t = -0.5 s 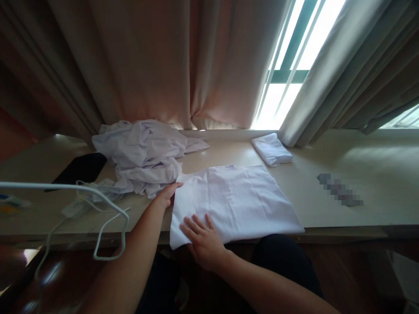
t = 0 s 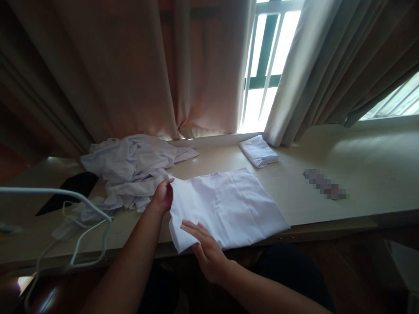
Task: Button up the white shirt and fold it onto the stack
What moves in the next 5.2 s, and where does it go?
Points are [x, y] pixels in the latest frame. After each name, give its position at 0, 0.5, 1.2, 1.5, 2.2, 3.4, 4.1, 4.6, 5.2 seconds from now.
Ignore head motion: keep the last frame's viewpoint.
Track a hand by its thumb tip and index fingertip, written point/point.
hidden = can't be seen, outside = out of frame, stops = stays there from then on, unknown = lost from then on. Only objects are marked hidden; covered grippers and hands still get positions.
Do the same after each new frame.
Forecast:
white shirt: [226, 208] [262, 204] [261, 206] [260, 207] [255, 203] [246, 201] [213, 209] stops
right hand: [191, 245]/[181, 228] [246, 224]/[242, 206] [299, 218]/[286, 213] [298, 218]/[290, 214] [272, 226]/[268, 210] [257, 227]/[259, 211] [230, 233]/[229, 225] [229, 236]/[229, 212] [231, 241]/[227, 218]

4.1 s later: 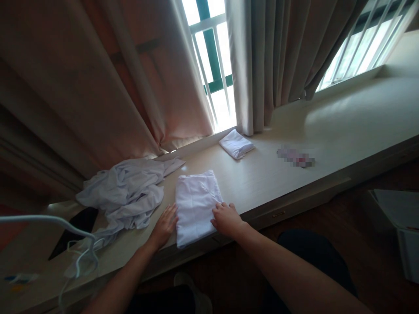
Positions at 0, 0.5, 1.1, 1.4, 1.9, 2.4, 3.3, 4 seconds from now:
white shirt: [198, 207] [202, 203] [202, 205] [200, 204] [202, 202] [203, 201] [202, 204] [203, 216]
left hand: [177, 219]/[179, 208] [198, 206]/[193, 195] [193, 205]/[187, 195] [191, 193]/[185, 184] [198, 187]/[193, 180] unknown
right hand: [212, 222]/[213, 216] [215, 225]/[213, 205] [217, 229]/[212, 211] [213, 216]/[212, 206] [213, 220]/[213, 205] [214, 223]/[214, 205] [209, 223]/[214, 204] [209, 230]/[208, 209]

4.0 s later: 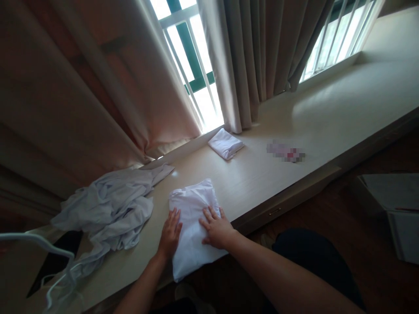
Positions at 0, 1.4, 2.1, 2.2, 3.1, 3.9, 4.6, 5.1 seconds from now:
white shirt: [195, 227] [196, 206] [197, 207] [198, 206] [198, 206] [199, 207] [200, 209] [197, 225]
left hand: [181, 223]/[180, 210] [187, 213]/[186, 202] [186, 248]/[183, 229] [187, 246]/[184, 226] [188, 253]/[187, 226] [190, 195]/[185, 188] [196, 200]/[187, 191] [188, 212]/[176, 201]
right hand: [201, 243]/[200, 219] [198, 238]/[199, 211] [202, 238]/[201, 212] [202, 236]/[201, 211] [203, 237]/[202, 212] [206, 233]/[205, 209] [207, 231]/[206, 210] [209, 241]/[205, 218]

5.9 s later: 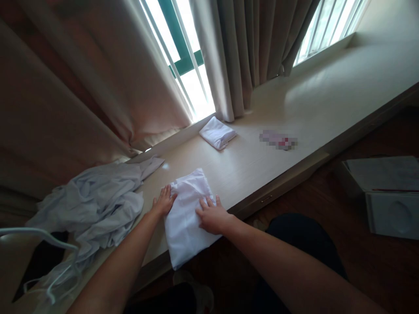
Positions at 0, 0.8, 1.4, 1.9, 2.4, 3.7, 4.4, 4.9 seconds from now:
white shirt: [189, 216] [188, 224] [185, 225] [183, 225] [178, 209] [178, 201] [172, 202] [174, 200]
left hand: [176, 194]/[170, 186] [160, 271]/[171, 239] [165, 250]/[171, 238] [159, 242]/[164, 242] [156, 228]/[160, 225] [157, 212]/[155, 227] [162, 212]/[165, 206] [170, 210]/[170, 201]
right hand: [200, 225]/[197, 211] [229, 229]/[200, 223] [218, 227]/[199, 220] [211, 225]/[197, 217] [201, 211]/[200, 214] [191, 187]/[197, 180] [193, 186]/[195, 185] [197, 195]/[204, 196]

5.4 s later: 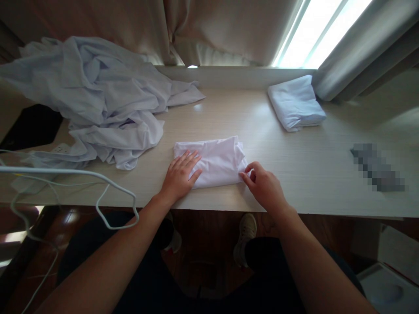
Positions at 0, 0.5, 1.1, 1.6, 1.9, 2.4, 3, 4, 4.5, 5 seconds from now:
white shirt: [211, 162] [211, 163] [208, 163] [201, 167] [205, 165] [207, 161] [208, 159] [212, 126] [215, 112] [217, 105]
left hand: [201, 171]/[203, 158] [201, 172]/[203, 158] [200, 173]/[203, 159] [201, 164]/[204, 148] [195, 155]/[192, 141] [197, 152]/[192, 139] [202, 154]/[203, 142] [209, 120]/[210, 112] [211, 104]/[212, 98] [214, 98]/[214, 93]
right hand: [242, 175]/[247, 175] [247, 174]/[249, 180] [243, 167]/[241, 155] [213, 161]/[211, 145] [202, 157]/[204, 144] [201, 153]/[205, 140] [203, 150]/[205, 138] [210, 117]/[213, 109] [212, 103]/[215, 97] [213, 96]/[217, 91]

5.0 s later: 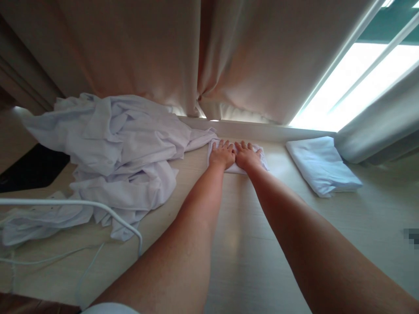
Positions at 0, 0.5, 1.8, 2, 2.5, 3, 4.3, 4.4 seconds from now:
white shirt: [236, 157] [235, 156] [241, 178] [242, 185] [246, 213] [252, 263] outside outside
left hand: [234, 152]/[234, 145] [235, 151]/[234, 145] [239, 171]/[239, 161] [241, 180]/[240, 169] [246, 210]/[245, 192] [250, 259]/[250, 229] outside/[245, 290] outside/[243, 293]
right hand: [234, 149]/[236, 143] [234, 149]/[237, 143] [239, 168]/[241, 158] [240, 176]/[243, 165] [245, 203]/[247, 187] unknown

